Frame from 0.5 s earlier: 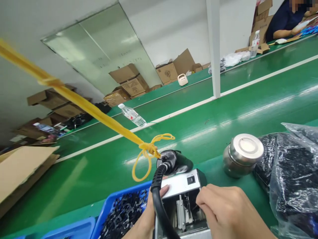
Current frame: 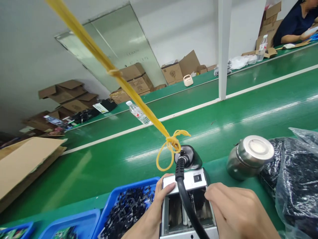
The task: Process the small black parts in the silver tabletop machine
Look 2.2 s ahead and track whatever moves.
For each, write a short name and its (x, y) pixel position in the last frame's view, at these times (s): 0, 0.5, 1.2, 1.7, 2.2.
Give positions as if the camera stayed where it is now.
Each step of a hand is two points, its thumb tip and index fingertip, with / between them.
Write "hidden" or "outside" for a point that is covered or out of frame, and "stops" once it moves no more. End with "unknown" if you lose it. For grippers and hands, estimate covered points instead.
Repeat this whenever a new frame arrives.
thin dark metal rod tool: hidden (202, 201) (202, 192) (205, 198) (207, 206)
left hand: outside/(174, 174) outside/(172, 176) outside/(171, 188) outside/(171, 187) outside/(169, 187)
right hand: (215, 198)/(212, 214) (216, 193)/(211, 210) (216, 192)/(206, 207) (223, 199)/(222, 223) (222, 203)/(219, 225)

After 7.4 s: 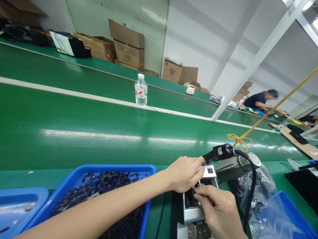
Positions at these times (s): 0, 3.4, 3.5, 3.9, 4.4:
thin dark metal rod tool: (195, 190) hidden (222, 196) (222, 197) (224, 198)
left hand: (204, 168)/(204, 167) (171, 227)/(194, 209) (172, 226)/(195, 207) (169, 227)/(182, 216) (168, 216)/(176, 211)

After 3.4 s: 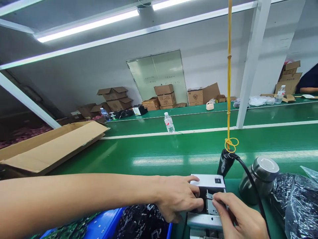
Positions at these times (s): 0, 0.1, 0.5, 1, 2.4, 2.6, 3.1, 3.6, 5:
thin dark metal rod tool: hidden (211, 199) (211, 200) (212, 201) hidden (213, 201) (214, 202) (218, 201) (216, 202)
left hand: (178, 223)/(200, 216) (178, 222)/(202, 214) (178, 225)/(191, 220) (180, 217)/(185, 214) (181, 211)/(187, 210) (187, 205)/(186, 209) (196, 200)/(189, 208) (195, 204)/(185, 208) (199, 196)/(201, 201)

